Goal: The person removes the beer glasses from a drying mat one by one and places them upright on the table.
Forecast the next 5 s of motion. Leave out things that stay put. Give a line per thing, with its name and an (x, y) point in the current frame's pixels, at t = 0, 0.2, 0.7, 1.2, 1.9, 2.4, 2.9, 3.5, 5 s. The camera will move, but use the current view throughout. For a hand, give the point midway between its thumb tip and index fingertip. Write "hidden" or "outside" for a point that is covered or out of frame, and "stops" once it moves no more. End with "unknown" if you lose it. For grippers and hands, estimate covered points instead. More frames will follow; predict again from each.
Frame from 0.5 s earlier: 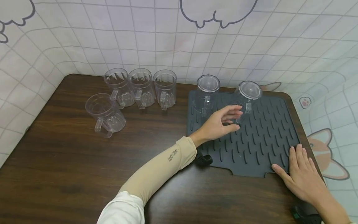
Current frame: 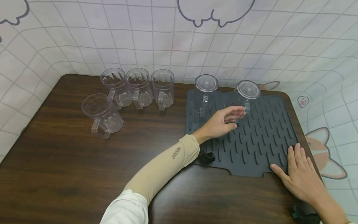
clear beer mug: (243, 99) (243, 99) (242, 99) (242, 100) (247, 107) (249, 113) (246, 116) (237, 118) (220, 117)
left hand: (238, 116) (239, 117) (245, 117) (243, 117) (245, 126) (243, 132) (239, 137) (230, 141) (204, 137)

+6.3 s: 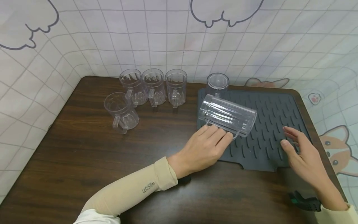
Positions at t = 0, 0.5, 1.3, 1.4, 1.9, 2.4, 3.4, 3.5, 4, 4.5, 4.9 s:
clear beer mug: (228, 115) (228, 118) (229, 121) (229, 121) (229, 123) (231, 125) (244, 114) (245, 112) (243, 109) (241, 110) (237, 112)
left hand: (225, 136) (227, 137) (228, 140) (228, 141) (229, 142) (230, 145) (209, 127) (208, 125) (214, 124) (218, 124) (215, 120)
right hand: (278, 133) (268, 125) (250, 121) (249, 121) (246, 123) (248, 125) (263, 115) (264, 114) (262, 112) (259, 113) (256, 116)

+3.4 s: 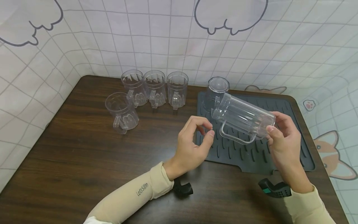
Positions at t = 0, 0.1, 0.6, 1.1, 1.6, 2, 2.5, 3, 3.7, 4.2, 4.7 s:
clear beer mug: (244, 117) (245, 115) (243, 113) (241, 113) (237, 115) (235, 115) (234, 114) (233, 111) (230, 111) (225, 112) (220, 113)
left hand: (210, 129) (209, 127) (215, 126) (218, 126) (216, 122) (214, 120) (214, 120) (214, 120) (215, 122) (214, 127) (213, 130)
right hand: (262, 118) (264, 117) (261, 115) (259, 116) (255, 119) (253, 121) (255, 117) (271, 118) (294, 124) (288, 132) (281, 138)

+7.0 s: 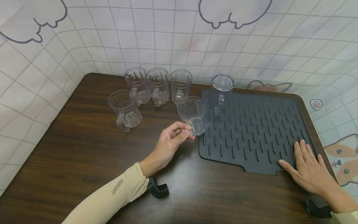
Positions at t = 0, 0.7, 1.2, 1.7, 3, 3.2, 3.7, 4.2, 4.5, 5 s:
clear beer mug: (194, 116) (169, 116) (156, 115) (150, 114) (148, 111) stops
left hand: (189, 131) (168, 131) (156, 128) (151, 126) (147, 121) (146, 123) (139, 126) (142, 118) (152, 117) (171, 116)

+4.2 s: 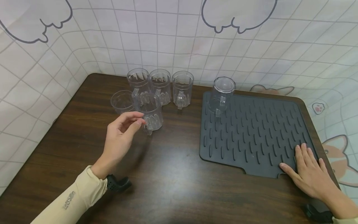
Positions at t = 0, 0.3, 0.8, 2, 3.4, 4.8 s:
left hand: (143, 118) (153, 117) (172, 117) (210, 109) (221, 109) (220, 110)

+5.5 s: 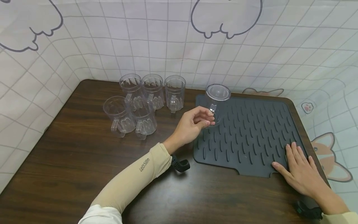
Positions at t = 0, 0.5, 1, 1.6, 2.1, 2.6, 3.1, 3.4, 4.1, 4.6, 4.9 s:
clear beer mug: (215, 102) (213, 103) (210, 103) (209, 104) (207, 105) (210, 108) (212, 112) (211, 115) (213, 120) stops
left hand: (210, 119) (204, 122) (201, 122) (198, 123) (205, 125) (209, 129) (213, 134) (212, 136) (215, 140) stops
right hand: (276, 151) (278, 144) (273, 133) (266, 129) (263, 124) (257, 118) (238, 118) (232, 117) stops

